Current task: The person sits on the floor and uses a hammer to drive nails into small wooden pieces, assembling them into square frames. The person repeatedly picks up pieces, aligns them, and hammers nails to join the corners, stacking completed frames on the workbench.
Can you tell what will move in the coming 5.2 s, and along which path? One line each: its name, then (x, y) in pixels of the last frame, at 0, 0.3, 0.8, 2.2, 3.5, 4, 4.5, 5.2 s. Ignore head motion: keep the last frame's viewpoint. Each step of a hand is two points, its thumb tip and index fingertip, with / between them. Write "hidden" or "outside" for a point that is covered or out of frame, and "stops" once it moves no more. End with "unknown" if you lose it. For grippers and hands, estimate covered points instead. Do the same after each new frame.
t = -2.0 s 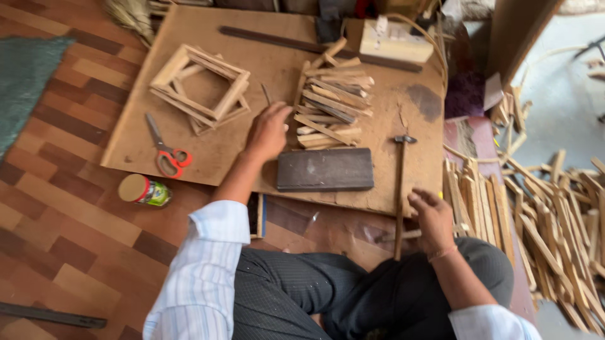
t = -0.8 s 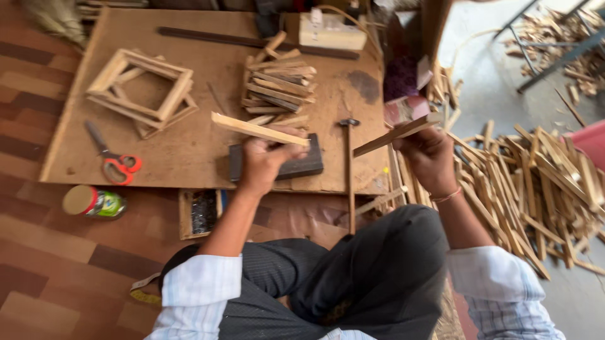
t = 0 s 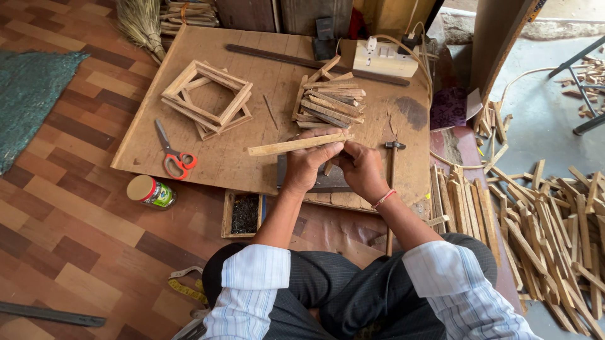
wooden-handled hammer: (392, 187) (392, 187) (391, 190) (379, 158) (374, 207) stops
short pale wooden stick: (298, 144) (291, 143) (292, 146) (289, 147) (288, 149) (394, 110) stops
long brown wooden stick: (333, 161) (330, 160) (329, 160) (327, 159) (342, 177) (417, 142) (413, 149) (413, 149)
short grey wooden stick: hidden hidden hidden hidden hidden (331, 118) (320, 124) (312, 120)
left hand: (336, 146)/(336, 132) (331, 144)/(333, 134) (332, 138)/(328, 135) (331, 134)/(325, 134) (328, 129)/(333, 120) (350, 118)/(335, 115) (328, 128)/(329, 131) (330, 136)/(324, 136)
right hand: (335, 158)/(338, 153) (331, 157)/(333, 150) (380, 207)/(395, 194) (433, 215)/(431, 192) (357, 219)/(369, 197) (406, 158)/(414, 159) (443, 201)/(452, 199) (457, 205)/(465, 201)

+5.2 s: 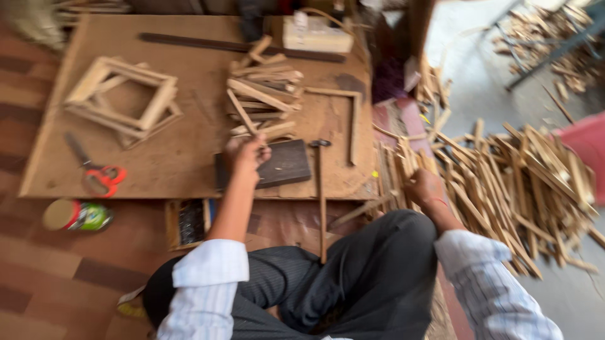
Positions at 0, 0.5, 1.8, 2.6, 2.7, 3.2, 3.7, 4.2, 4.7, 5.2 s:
wooden-handled hammer: (321, 196) (321, 196) (321, 196) (326, 152) (310, 158) (307, 160) (311, 149) (320, 157) (304, 208) (304, 208)
short pale wooden stick: (331, 92) (331, 92) (331, 92) (331, 92) (331, 92) (331, 92) (331, 92) (331, 92) (331, 92) (309, 107)
long brown wooden stick: (354, 128) (354, 128) (354, 128) (354, 128) (354, 128) (354, 128) (354, 128) (354, 128) (355, 128) (364, 115)
short grey wooden stick: (242, 113) (225, 155) (195, 160) (198, 156) (198, 157) (203, 153) (197, 158) (194, 152) (202, 105) (221, 102)
long tan wooden stick: (410, 162) (411, 128) (250, 166) (242, 172) (241, 171) (245, 169) (242, 170) (243, 167) (241, 163) (215, 165)
left hand: (264, 129)/(259, 130) (265, 153)/(260, 144) (238, 157)/(240, 143) (243, 147)/(238, 145) (242, 147)/(237, 145) (247, 145)/(244, 140) (241, 145)/(239, 141) (240, 145)/(239, 135) (234, 139)/(239, 126) (197, 133)/(201, 117)
right hand: (402, 180)/(409, 174) (389, 141)/(393, 136) (242, 167)/(250, 160) (356, 209)/(353, 197) (365, 211)/(363, 194) (365, 212)/(362, 190) (366, 205)/(363, 186) (361, 207)/(353, 203) (340, 158)/(357, 151) (372, 98)/(376, 102)

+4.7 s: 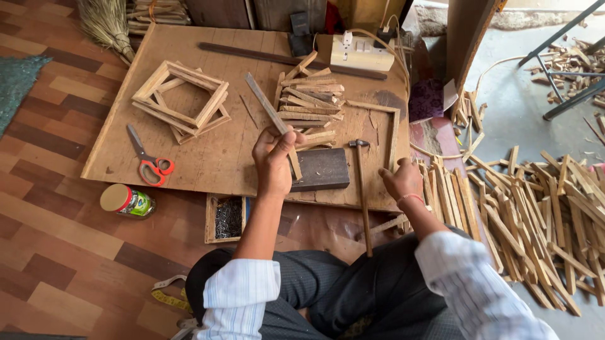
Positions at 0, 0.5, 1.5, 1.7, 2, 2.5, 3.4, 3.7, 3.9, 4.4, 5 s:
wooden-handled hammer: (363, 194) (363, 194) (363, 194) (363, 194) (363, 194) (363, 194) (360, 192) (363, 183) (354, 127) (324, 87) (363, 138)
short pale wooden stick: (372, 106) (354, 117) (281, 172) (284, 172) (266, 175) (280, 169) (275, 169) (270, 169) (273, 169) (275, 171) (265, 179)
long brown wooden stick: (393, 142) (405, 129) (308, 157) (308, 158) (310, 159) (315, 159) (311, 156) (312, 156) (316, 155) (315, 153) (305, 157)
short grey wooden stick: (267, 104) (285, 102) (272, 127) (273, 125) (273, 130) (273, 141) (274, 132) (279, 131) (278, 131) (270, 131) (272, 131)
long tan wooden stick: (294, 161) (271, 160) (240, 158) (241, 154) (243, 159) (243, 161) (243, 156) (245, 154) (245, 155) (241, 156) (240, 163)
left hand: (292, 136)/(295, 127) (262, 128)/(264, 115) (230, 131)/(232, 124) (280, 148)/(282, 143) (312, 135)/(314, 117) (314, 140)/(318, 127) (317, 137)/(321, 125) (323, 139)/(329, 129) (321, 140)/(326, 127) (311, 136)/(314, 122) (314, 130)/(313, 127)
right hand: (379, 168)/(396, 163) (426, 109)/(429, 113) (312, 132)/(313, 119) (311, 132)/(313, 123) (315, 135)/(314, 124) (314, 154)/(314, 145) (357, 207)/(362, 208) (355, 201)/(353, 203) (334, 178)/(340, 170) (315, 146)/(316, 140) (405, 185)/(403, 179)

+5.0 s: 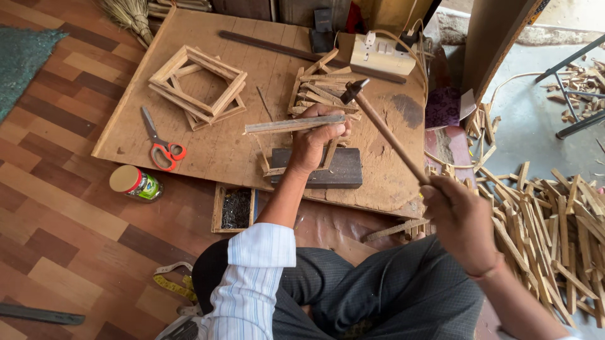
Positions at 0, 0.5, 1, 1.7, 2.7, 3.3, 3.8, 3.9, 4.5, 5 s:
wooden-handled hammer: (389, 138) (421, 124) (441, 114) (392, 150) (380, 200) (380, 200) (380, 200) (380, 200) (380, 200) (385, 138)
short pale wooden stick: (282, 172) (279, 174) (281, 174) (282, 176) (323, 128) (286, 110) (286, 123) (286, 125) (280, 119) (279, 124)
long brown wooden stick: (332, 151) (327, 153) (330, 152) (331, 153) (277, 126) (251, 129) (251, 144) (251, 144) (246, 146) (241, 158)
short grey wooden stick: (295, 124) (292, 126) (294, 126) (295, 127) (289, 149) (277, 153) (308, 162) (309, 162) (277, 166) (264, 175)
long tan wooden stick: (259, 153) (257, 156) (259, 158) (260, 158) (354, 154) (325, 141) (326, 148) (325, 148) (321, 145) (316, 147)
left hand: (338, 127)/(336, 123) (339, 126)/(337, 123) (340, 126)/(339, 123) (338, 124)/(338, 119) (332, 134)/(336, 122) (307, 118)/(309, 111) (326, 133)/(326, 120) (326, 133)/(327, 121) (322, 123)/(318, 118) (324, 123)/(318, 120)
right hand: (425, 190)/(423, 183) (438, 195)/(440, 177) (449, 192)/(446, 177) (434, 196)/(436, 183) (353, 153)/(358, 128) (323, 143)/(324, 140) (326, 144)/(327, 141) (325, 144)/(328, 141) (358, 180)/(377, 171) (414, 194)/(415, 177)

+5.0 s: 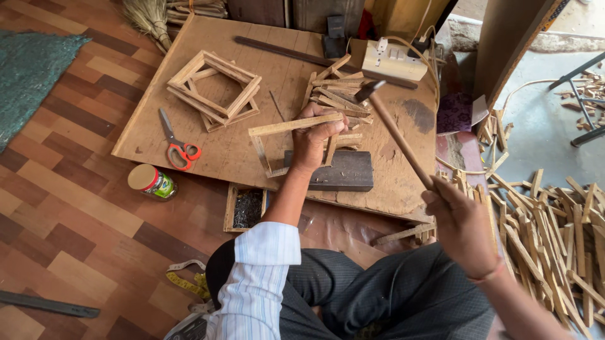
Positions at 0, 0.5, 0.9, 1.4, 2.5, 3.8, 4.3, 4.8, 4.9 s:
wooden-handled hammer: (399, 140) (435, 106) (384, 146) (384, 145) (396, 183) (391, 181) stops
short pale wooden stick: (296, 124) (298, 125) (293, 127) (295, 126) (238, 61) stops
long brown wooden stick: (261, 155) (262, 156) (262, 158) (261, 157) (192, 60) stops
short grey wooden stick: (282, 172) (282, 172) (282, 173) (282, 173) (197, 97) stops
long tan wooden stick: (332, 146) (331, 147) (331, 148) (331, 147) (241, 95) stops
short pale wooden stick: hidden hidden hidden hidden hidden (330, 127) (294, 152) (293, 141) (288, 141)
long light-brown wooden stick: hidden hidden hidden hidden hidden (481, 170) (360, 153) (327, 161) (324, 161)
left hand: (338, 124)/(332, 122) (338, 122)/(333, 120) (338, 123)/(334, 119) (340, 124)/(335, 121) (272, 101)/(268, 84) (347, 140)/(343, 134) (336, 157)/(333, 146) (333, 145)/(333, 132) (329, 146)/(330, 133)
right hand: (427, 197)/(427, 179) (446, 192)/(438, 172) (432, 189)/(430, 173) (424, 193)/(425, 177) (388, 196)/(391, 192) (477, 181)/(488, 163) (340, 162)/(343, 156) (325, 158)/(330, 154) (322, 160)/(329, 155)

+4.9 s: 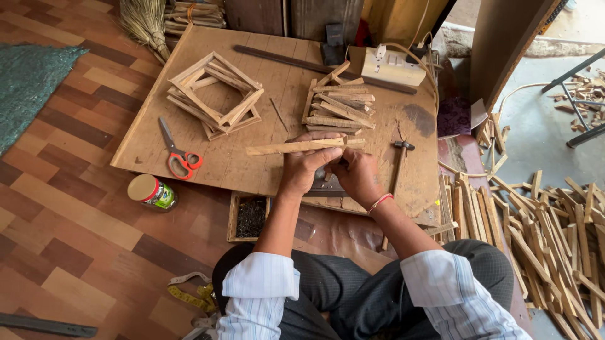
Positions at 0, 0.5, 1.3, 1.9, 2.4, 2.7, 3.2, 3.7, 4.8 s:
wooden-handled hammer: (395, 187) (395, 187) (395, 187) (404, 158) (423, 143) (438, 131) (409, 145) (398, 198) (384, 204)
short pale wooden stick: (295, 146) (291, 147) (291, 150) (293, 144) (294, 143) (293, 144) (292, 146) (286, 141) (404, 114)
long light-brown wooden stick: (331, 166) (329, 166) (329, 166) (331, 164) (332, 164) (331, 165) (329, 166) (329, 168) (429, 149)
left hand: (337, 150)/(338, 137) (332, 152)/(333, 140) (334, 145)/(330, 144) (337, 142)/(336, 138) (339, 140)/(336, 138) (338, 141)/(337, 138) (338, 140)/(334, 140) (323, 133)/(325, 126) (337, 132)/(332, 123)
right hand: (328, 165)/(335, 160) (325, 167)/(334, 163) (359, 194)/(374, 175) (431, 213)/(431, 198) (455, 203)/(458, 184) (461, 207)/(458, 184) (446, 208)/(448, 187) (404, 223)/(398, 222) (449, 204)/(457, 202)

